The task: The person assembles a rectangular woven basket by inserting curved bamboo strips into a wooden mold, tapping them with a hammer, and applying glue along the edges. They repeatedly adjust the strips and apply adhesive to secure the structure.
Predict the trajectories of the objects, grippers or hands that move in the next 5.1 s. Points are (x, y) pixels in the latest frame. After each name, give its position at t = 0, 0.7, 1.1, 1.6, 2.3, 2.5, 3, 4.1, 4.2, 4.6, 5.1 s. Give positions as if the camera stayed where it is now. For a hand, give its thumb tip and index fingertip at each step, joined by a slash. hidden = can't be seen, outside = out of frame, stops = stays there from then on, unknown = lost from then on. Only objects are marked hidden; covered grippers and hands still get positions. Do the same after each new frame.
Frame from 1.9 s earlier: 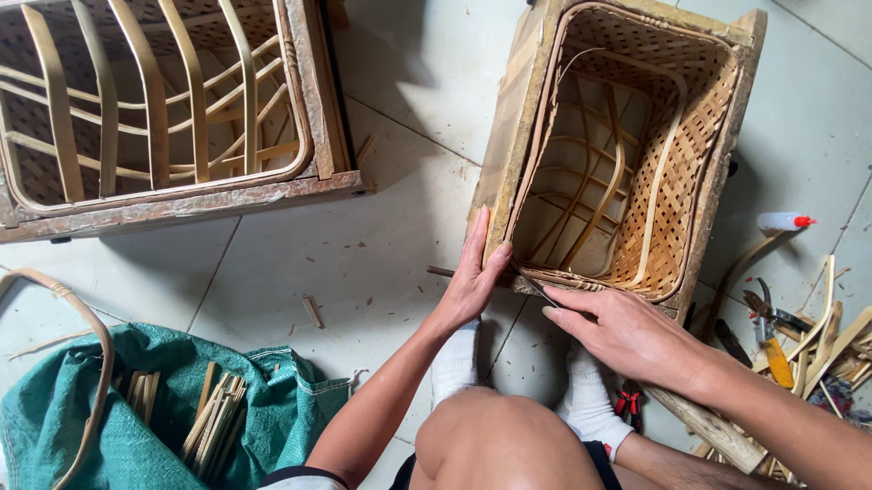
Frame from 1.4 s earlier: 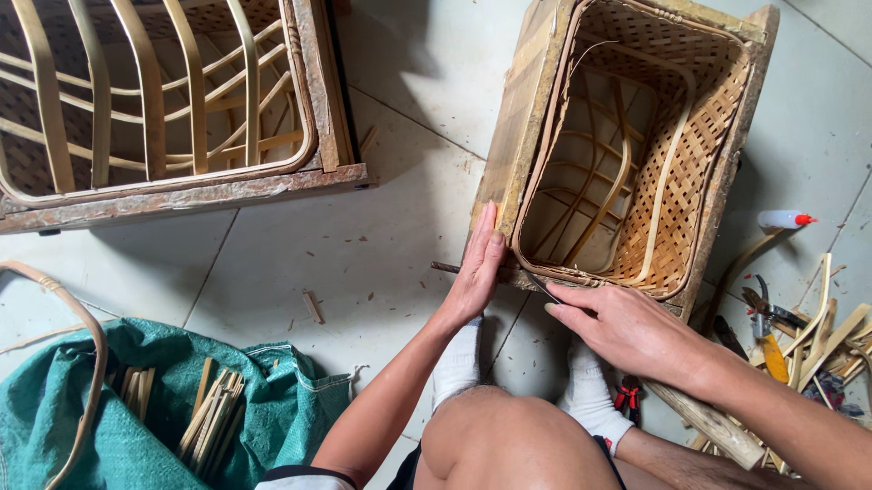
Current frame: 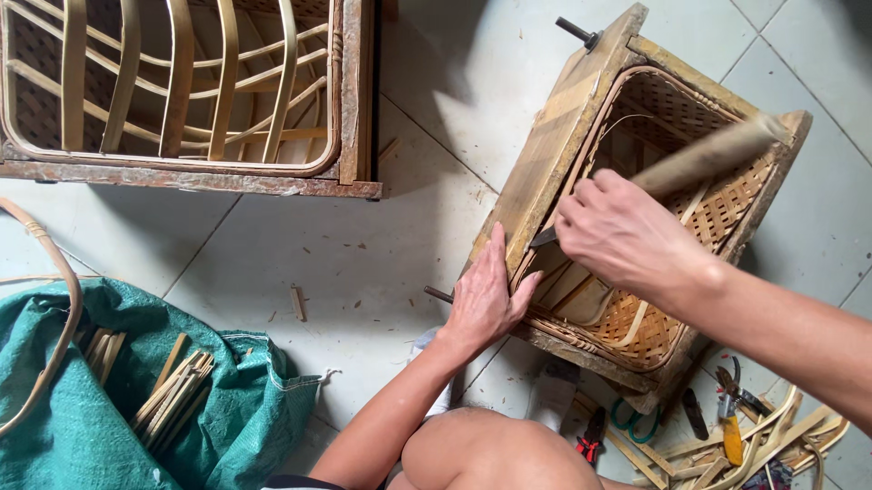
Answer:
knife with long wooden handle: (654, 181) outside outside outside (858, 15) outside outside (851, 301) (851, 293) outside outside
left hand: (538, 276)/(493, 220) (549, 269)/(503, 206) (581, 194)/(542, 129) (561, 197)/(535, 130) (553, 194)/(538, 138) (556, 192)/(543, 131) (687, 157)/(657, 107) (704, 298)/(658, 243) (704, 309)/(656, 243) (697, 314)/(654, 240) (674, 318)/(656, 245)
right hand: (597, 229)/(596, 213) (764, 84)/(754, 80) (768, 68)/(727, 69) (750, 78)/(719, 73) (713, 69)/(715, 64) (802, 116)/(803, 111) (796, 182)/(805, 196) (760, 239)/(750, 262) (761, 231)/(751, 253) (761, 225)/(755, 248) (802, 331)/(795, 339)

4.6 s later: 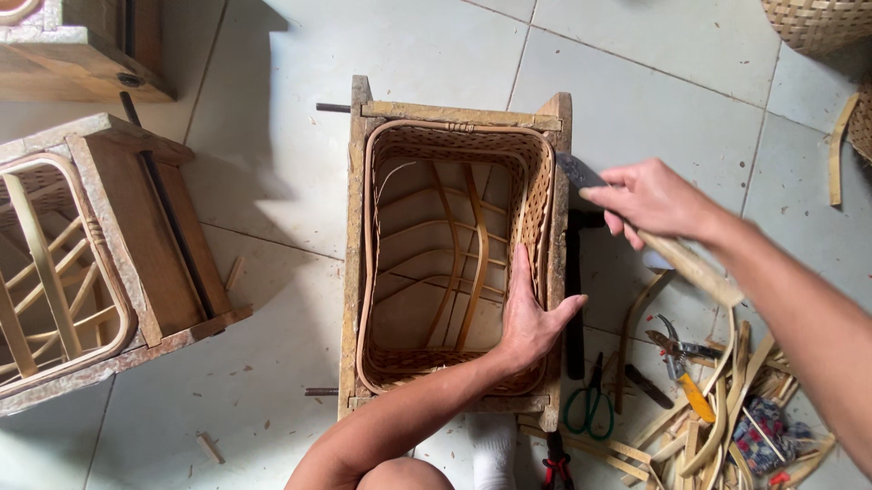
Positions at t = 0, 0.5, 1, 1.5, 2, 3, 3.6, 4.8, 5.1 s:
knife with long wooden handle: (651, 229) (678, 392) (599, 346) (589, 317) (660, 392) (643, 394) (643, 394) (296, 105) (229, 103)
left hand: (582, 298)/(516, 240) (568, 308)/(522, 243) (575, 313)/(513, 243) (562, 309)/(514, 239) (456, 274)/(399, 215) (395, 288)/(324, 250) (347, 302)/(320, 262) (384, 271)/(354, 230) (386, 266)/(307, 226)
right hand: (584, 193)/(597, 213) (626, 303)/(637, 307) (564, 271)/(568, 292) (555, 258)/(558, 270) (652, 342)/(672, 334) (518, 247)/(585, 218) (640, 360)/(649, 370) (371, 147)/(364, 135) (327, 141)/(344, 134)

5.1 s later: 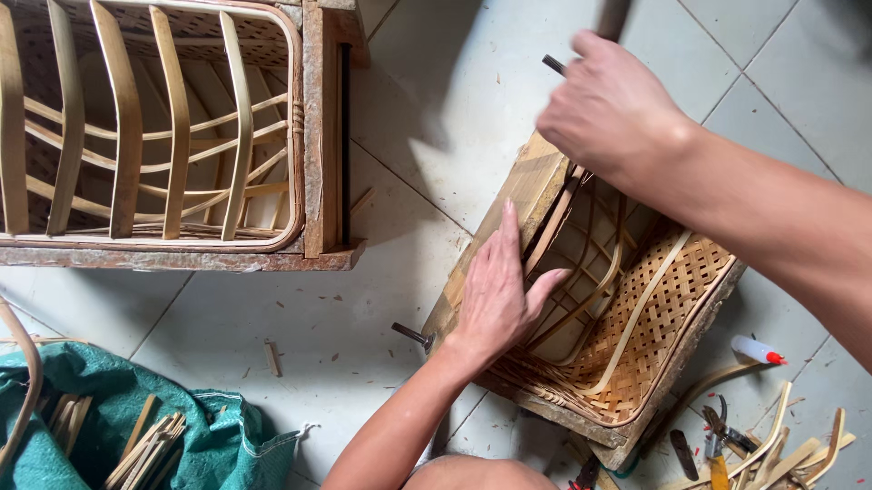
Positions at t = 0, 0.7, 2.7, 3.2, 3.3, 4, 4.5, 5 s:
knife with long wooden handle: (599, 68) (829, 428) hidden (694, 481) (694, 481) (694, 481) (694, 481) hidden
long bent bamboo strip: hidden hidden outside (694, 469) (680, 487) outside outside outside
left hand: (569, 270)/(505, 197) (554, 224)/(537, 174) (327, 473)/(266, 460) (358, 456)/(393, 440) (320, 443)/(345, 418) (405, 364)/(377, 251) (665, 463)/(686, 414) (580, 349)/(562, 285)
right hand: (582, 128)/(620, 134) (824, 367)/(817, 355) (591, 444)/(589, 384) outside outside outside outside/(815, 406) (862, 427)/outside

